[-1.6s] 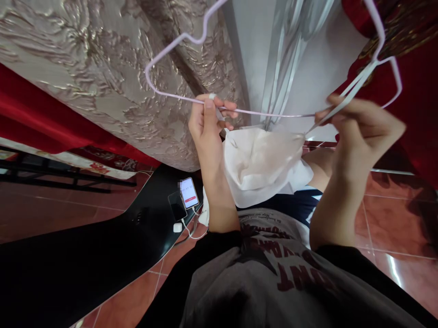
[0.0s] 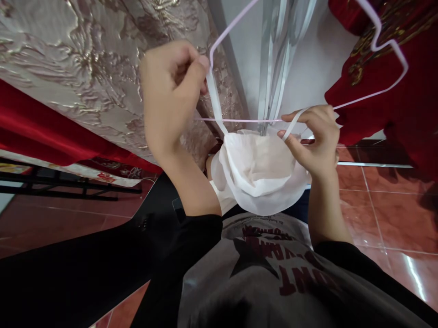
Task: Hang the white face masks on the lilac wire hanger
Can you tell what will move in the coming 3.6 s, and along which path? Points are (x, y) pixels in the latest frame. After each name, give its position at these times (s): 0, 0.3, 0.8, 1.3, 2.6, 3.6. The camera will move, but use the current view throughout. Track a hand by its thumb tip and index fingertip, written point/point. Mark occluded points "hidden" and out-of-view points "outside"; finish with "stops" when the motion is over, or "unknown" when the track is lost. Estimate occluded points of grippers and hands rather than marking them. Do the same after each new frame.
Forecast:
lilac wire hanger: (287, 118) (284, 117) (283, 116) (283, 117) (274, 115) (290, 116)
white fabric mask with straps: (260, 169) (258, 166) (285, 162) (260, 166) (268, 164) (279, 167)
left hand: (192, 71)/(179, 70) (176, 92)/(188, 98) (192, 99)/(210, 111) (190, 99)/(209, 114) (199, 104)/(213, 116) (207, 104)/(219, 119)
right hand: (276, 136)/(279, 125) (272, 136)/(275, 121) (393, 90)/outside (351, 85)/(373, 26) (323, 120)/(331, 110) unknown

